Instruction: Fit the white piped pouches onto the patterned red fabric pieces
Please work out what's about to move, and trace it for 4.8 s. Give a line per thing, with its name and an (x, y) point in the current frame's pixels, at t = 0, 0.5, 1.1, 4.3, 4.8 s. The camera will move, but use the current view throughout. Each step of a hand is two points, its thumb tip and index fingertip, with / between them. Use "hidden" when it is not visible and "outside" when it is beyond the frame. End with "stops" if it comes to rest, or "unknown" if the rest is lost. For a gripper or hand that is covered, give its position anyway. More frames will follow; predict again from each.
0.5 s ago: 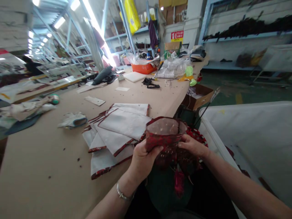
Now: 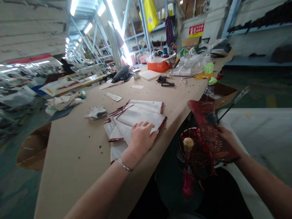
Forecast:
white-lined red patterned pouch: (190, 146) (202, 155) hidden hidden hidden
white-lined red patterned pouch: (141, 119) (141, 119) (160, 134) hidden (199, 147)
white-lined red patterned pouch: (148, 106) (148, 106) (148, 106) (144, 107) (142, 108)
left hand: (156, 131)/(154, 129) (154, 131)/(153, 134) (143, 156)/(145, 155) (160, 101)/(158, 104) (164, 105)/(161, 104)

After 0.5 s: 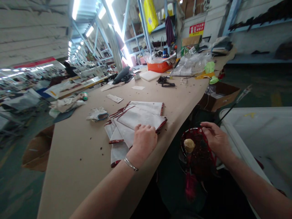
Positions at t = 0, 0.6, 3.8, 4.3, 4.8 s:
white-lined red patterned pouch: (141, 120) (160, 135) hidden (201, 148) (201, 152)
white-lined red patterned pouch: (149, 107) (149, 107) (144, 108) (142, 109) (141, 109)
left hand: (154, 133)/(154, 136) (143, 158)/(145, 157) (160, 102)/(158, 104) (165, 105)/(162, 104) (161, 102)/(159, 101)
right hand: (204, 129)/(201, 124) (181, 148)/(170, 136) unknown

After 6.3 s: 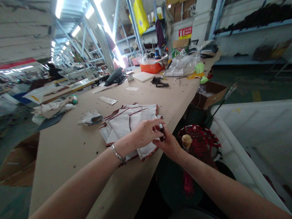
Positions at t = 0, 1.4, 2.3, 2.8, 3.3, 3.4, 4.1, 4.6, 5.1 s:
white-lined red patterned pouch: (145, 131) (179, 162) (188, 152) (190, 147) (178, 150) (179, 145) (210, 124) (201, 153) (201, 153)
white-lined red patterned pouch: (121, 126) (121, 126) (121, 126) (121, 126) (121, 126) (121, 126) (121, 126) (132, 127) (128, 129)
left hand: (160, 133)/(166, 125) (181, 171)/(173, 167) (181, 143)/(181, 147) (179, 149)/(177, 143) unknown
right hand: (153, 140)/(158, 124) (196, 167)/(193, 167) unknown

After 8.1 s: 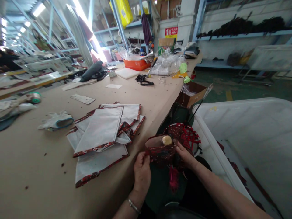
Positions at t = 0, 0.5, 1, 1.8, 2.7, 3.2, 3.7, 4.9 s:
white-lined red patterned pouch: (161, 150) hidden hidden (182, 153) (182, 153) hidden hidden hidden
white-lined red patterned pouch: (100, 130) (100, 130) (102, 130) (121, 150) (175, 193) (171, 149) (172, 140) (164, 140)
left hand: (150, 155)/(151, 155) (111, 148)/(116, 145) (77, 159)/(80, 151) (104, 182)/(103, 174) (160, 164)/(158, 168) (166, 148)/(165, 153) (158, 142)/(158, 141) (155, 155)/(154, 158)

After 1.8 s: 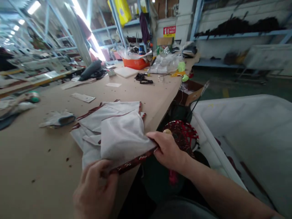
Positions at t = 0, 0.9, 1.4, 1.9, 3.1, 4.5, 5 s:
white-lined red patterned pouch: (125, 141) (176, 177) (171, 143) (172, 134) (165, 133) (178, 139) (178, 139)
white-lined red patterned pouch: (116, 111) (116, 111) (116, 111) (116, 111) (116, 111) (116, 131) (140, 141)
left hand: (111, 170)/(109, 163) (162, 153)/(160, 157) (166, 142)/(165, 147) (159, 135)/(159, 134) (157, 146)/(155, 149) (114, 155)/(120, 157) (132, 153)/(132, 154)
right hand: (154, 146)/(144, 138) (185, 150)/(171, 168) unknown

